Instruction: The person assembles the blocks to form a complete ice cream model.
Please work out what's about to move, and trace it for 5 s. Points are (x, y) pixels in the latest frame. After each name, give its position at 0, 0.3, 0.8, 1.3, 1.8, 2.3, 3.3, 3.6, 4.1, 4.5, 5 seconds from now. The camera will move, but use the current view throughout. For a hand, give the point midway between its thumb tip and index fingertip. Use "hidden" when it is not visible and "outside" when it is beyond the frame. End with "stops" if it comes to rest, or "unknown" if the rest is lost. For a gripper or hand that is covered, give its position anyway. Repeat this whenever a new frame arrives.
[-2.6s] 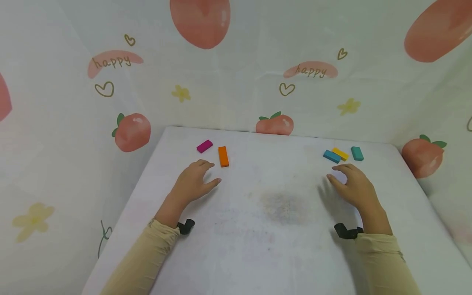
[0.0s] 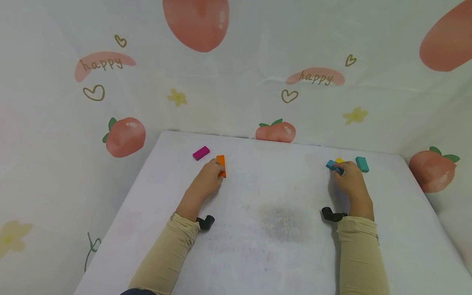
orange block: (221, 166) (223, 170) (227, 173) (232, 178) (239, 184) (244, 189) (258, 203) (261, 205) (264, 210) stops
blue block: (335, 167) (335, 167) (334, 168) (331, 169) (323, 170) (313, 171) (297, 175) (293, 176) (283, 179) (276, 182) (271, 185)
left hand: (221, 176) (221, 179) (225, 183) (230, 188) (237, 196) (243, 201) (256, 216) (258, 220) (262, 225) (263, 227) (262, 202)
right hand: (335, 170) (338, 172) (340, 173) (336, 174) (328, 174) (319, 176) (302, 179) (297, 180) (287, 183) (280, 185) (275, 188)

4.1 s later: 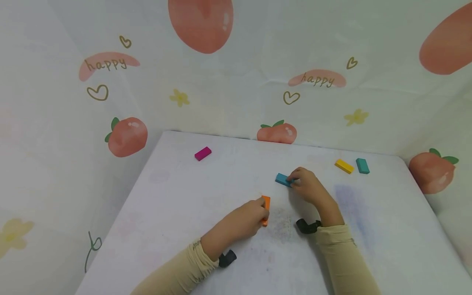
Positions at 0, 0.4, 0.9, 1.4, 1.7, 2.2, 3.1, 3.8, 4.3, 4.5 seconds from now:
blue block: (284, 180) (277, 183) (273, 186) (271, 187) (271, 187) (269, 190) (267, 193) stops
left hand: (263, 226) (264, 228) (263, 203) (266, 187) (265, 187) (262, 190) (260, 195) stops
right hand: (288, 184) (281, 186) (277, 189) (274, 190) (274, 191) (272, 194) (269, 198) (273, 190) (311, 167) (322, 165)

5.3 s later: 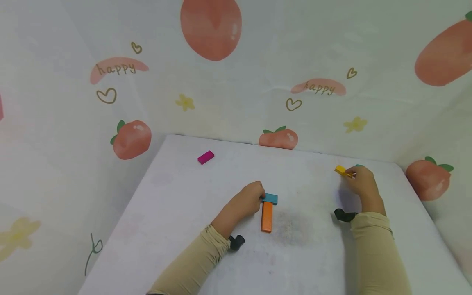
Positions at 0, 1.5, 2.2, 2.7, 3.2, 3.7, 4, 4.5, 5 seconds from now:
yellow block: (344, 171) (333, 172) (317, 173) (307, 175) (295, 177) (283, 181) (277, 182) (271, 186) (268, 190)
right hand: (348, 175) (338, 177) (322, 178) (310, 180) (299, 182) (287, 185) (281, 187) (274, 191) (271, 193)

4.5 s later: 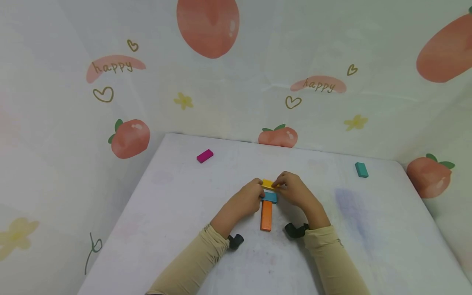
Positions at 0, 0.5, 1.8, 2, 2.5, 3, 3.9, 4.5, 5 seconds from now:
teal green block: (361, 170) (361, 170) (361, 170) (361, 170) (361, 169) (361, 169) (360, 168) (347, 168) (333, 167)
right hand: (273, 189) (271, 192) (300, 176) (315, 172) (349, 168) (364, 172) (365, 174) (352, 173) (337, 172)

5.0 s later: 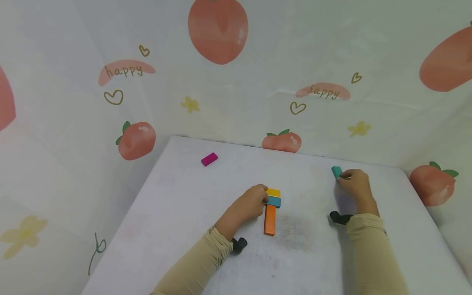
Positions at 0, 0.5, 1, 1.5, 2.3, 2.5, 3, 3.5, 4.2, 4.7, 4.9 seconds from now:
teal green block: (337, 172) (321, 172) (302, 173) (287, 176) (272, 181) (271, 182) stops
right hand: (341, 178) (324, 177) (306, 178) (291, 181) (277, 187) (276, 187) (277, 188) (276, 188) (275, 198) stops

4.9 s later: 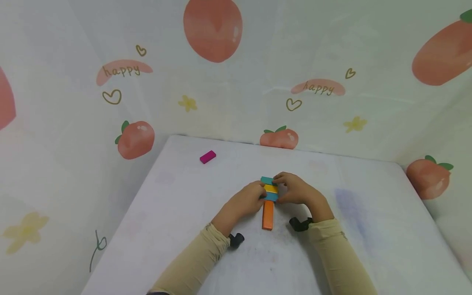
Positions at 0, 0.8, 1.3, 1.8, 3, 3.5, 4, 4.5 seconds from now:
magenta block: (208, 157) (208, 157) (208, 157) (208, 157) (242, 166) (258, 169) (267, 173) (269, 174)
left hand: (264, 199) (226, 171) (200, 162) (199, 162) (232, 172) (250, 174) (259, 174) (262, 175)

